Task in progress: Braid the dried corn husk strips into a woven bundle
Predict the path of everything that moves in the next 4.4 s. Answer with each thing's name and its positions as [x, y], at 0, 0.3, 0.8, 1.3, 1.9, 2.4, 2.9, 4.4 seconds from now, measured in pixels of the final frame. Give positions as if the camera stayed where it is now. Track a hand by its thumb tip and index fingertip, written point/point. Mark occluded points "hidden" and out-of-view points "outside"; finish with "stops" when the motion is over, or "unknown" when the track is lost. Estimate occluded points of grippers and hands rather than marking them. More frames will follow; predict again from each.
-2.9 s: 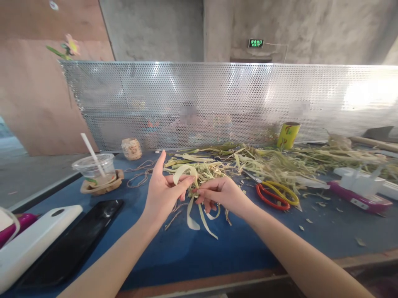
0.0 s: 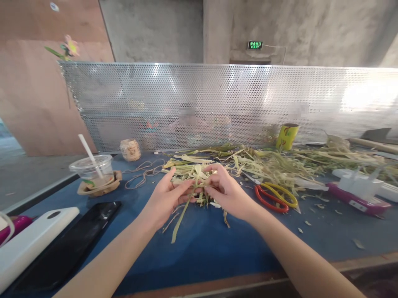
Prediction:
pale corn husk braid: [198, 184] [194, 185] [194, 189] [199, 182] [196, 191] [195, 187] [198, 188] [203, 211]
left hand: [192, 183]/[173, 167] [192, 185]/[171, 170] [195, 186]/[168, 166] [197, 187]/[168, 161] [195, 188]/[167, 164] [197, 192]/[178, 172] [201, 196]/[169, 162] [211, 208]/[188, 172]
right hand: [208, 189]/[203, 173] [201, 200]/[193, 193] [201, 194]/[198, 197] [201, 185]/[208, 187] [203, 194]/[196, 195] [205, 199]/[192, 198] [200, 189]/[202, 187] [195, 193]/[197, 200]

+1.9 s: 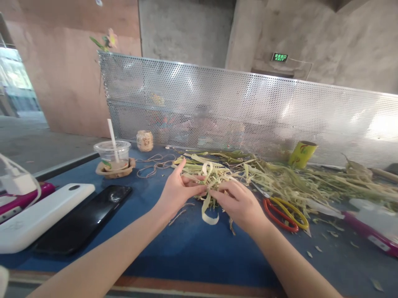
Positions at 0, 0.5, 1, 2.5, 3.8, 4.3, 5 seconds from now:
pale corn husk braid: [208, 190] [208, 186] [210, 189] [212, 211] [209, 200] [214, 194] [216, 186]
left hand: [209, 187]/[182, 160] [209, 191]/[190, 170] [213, 196]/[185, 158] [221, 210]/[201, 171] [217, 211]/[197, 171] [218, 205]/[198, 166] [215, 193]/[205, 163]
right hand: [216, 195]/[208, 195] [217, 200]/[204, 197] [212, 189]/[213, 188] [207, 192]/[208, 199] [217, 202]/[220, 204] [217, 197]/[218, 190] [215, 194]/[219, 185]

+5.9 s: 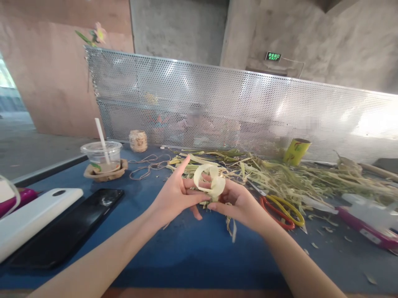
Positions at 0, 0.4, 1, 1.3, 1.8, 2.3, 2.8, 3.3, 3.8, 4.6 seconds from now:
pale corn husk braid: [211, 186] [215, 187] [223, 178] [210, 187] [210, 185] [209, 185] [208, 188] [206, 189] [211, 189] [205, 194]
left hand: [212, 195]/[184, 156] [210, 197]/[186, 154] [210, 204]/[192, 164] [208, 187]/[195, 155] [210, 181]/[192, 158] [211, 190]/[190, 160] [214, 193]/[191, 160] [213, 192]/[190, 162] [215, 193]/[194, 166] [208, 183]/[189, 163]
right hand: [209, 206]/[202, 178] [208, 201]/[205, 195] [225, 175]/[228, 177] [205, 194]/[206, 193] [215, 180]/[211, 195] [208, 183]/[211, 180] [209, 187]/[212, 177] [214, 181]/[207, 188] [210, 185]/[210, 189] [207, 193]/[200, 184]

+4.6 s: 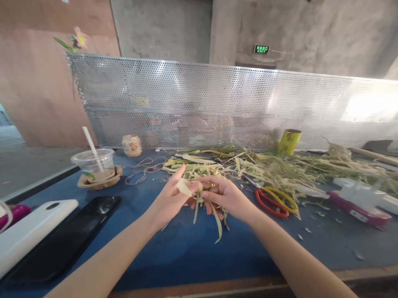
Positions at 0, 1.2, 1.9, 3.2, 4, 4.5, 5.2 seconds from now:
left hand: [199, 182]/[182, 164] [204, 195]/[182, 161] [207, 208]/[188, 167] [205, 189]/[188, 159] [204, 188]/[182, 168] [210, 195]/[188, 166] [204, 184]/[175, 157]
right hand: [200, 192]/[194, 184] [198, 192]/[198, 193] [204, 185]/[209, 188] [202, 192]/[200, 176] [202, 189]/[202, 192] [207, 180]/[214, 187] [198, 189]/[197, 193]

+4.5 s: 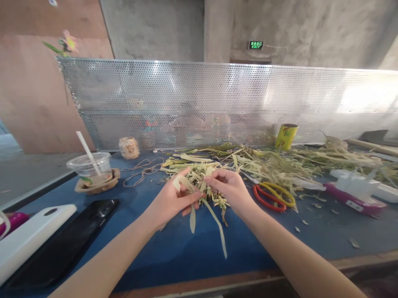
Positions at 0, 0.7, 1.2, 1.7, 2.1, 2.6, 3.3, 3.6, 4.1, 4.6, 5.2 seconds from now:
pale corn husk braid: [199, 190] [194, 189] [193, 185] [197, 185] [195, 183] [193, 184] [197, 188] [200, 186] [193, 185] stops
left hand: [206, 193]/[184, 166] [200, 183]/[171, 157] [202, 193]/[174, 158] [202, 192]/[176, 159] [198, 187]/[174, 155] [198, 183]/[173, 158] [201, 191]/[187, 170] [199, 186]/[185, 170] [195, 181]/[181, 165] [196, 185]/[174, 159] [196, 187]/[176, 155]
right hand: [202, 178]/[210, 185] [194, 188]/[193, 191] [195, 185]/[201, 191] [202, 175]/[203, 184] [198, 185]/[199, 178] [202, 179]/[201, 186] [203, 178]/[212, 182] [204, 177]/[212, 179] [205, 192]/[196, 191] [200, 191]/[196, 194] [199, 187]/[198, 184]

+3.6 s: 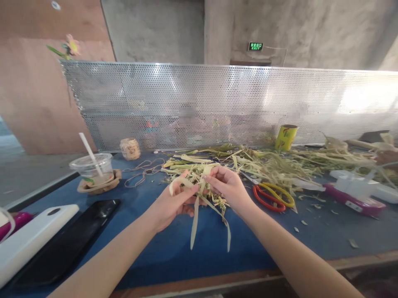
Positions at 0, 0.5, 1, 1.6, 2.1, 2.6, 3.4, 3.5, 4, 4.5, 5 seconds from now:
pale corn husk braid: [200, 186] [193, 185] [191, 185] [194, 185] [193, 185] [189, 180] [192, 185] [192, 186] [191, 186] [193, 187] [196, 180]
left hand: [199, 187]/[186, 171] [195, 182]/[181, 166] [196, 185]/[175, 159] [196, 188]/[176, 156] [195, 190]/[177, 157] [192, 184]/[170, 159] [197, 191]/[172, 160] [197, 192]/[171, 160] [198, 195]/[173, 162] [201, 201]/[177, 168] [199, 190]/[178, 167]
right hand: [204, 177]/[212, 180] [205, 192]/[196, 191] [200, 191]/[196, 194] [199, 187]/[198, 184] [201, 187]/[201, 186] [201, 187]/[203, 183] [201, 187]/[200, 188] [200, 188]/[200, 189] [195, 187]/[200, 186] [197, 189]/[202, 188] [202, 185]/[212, 192]

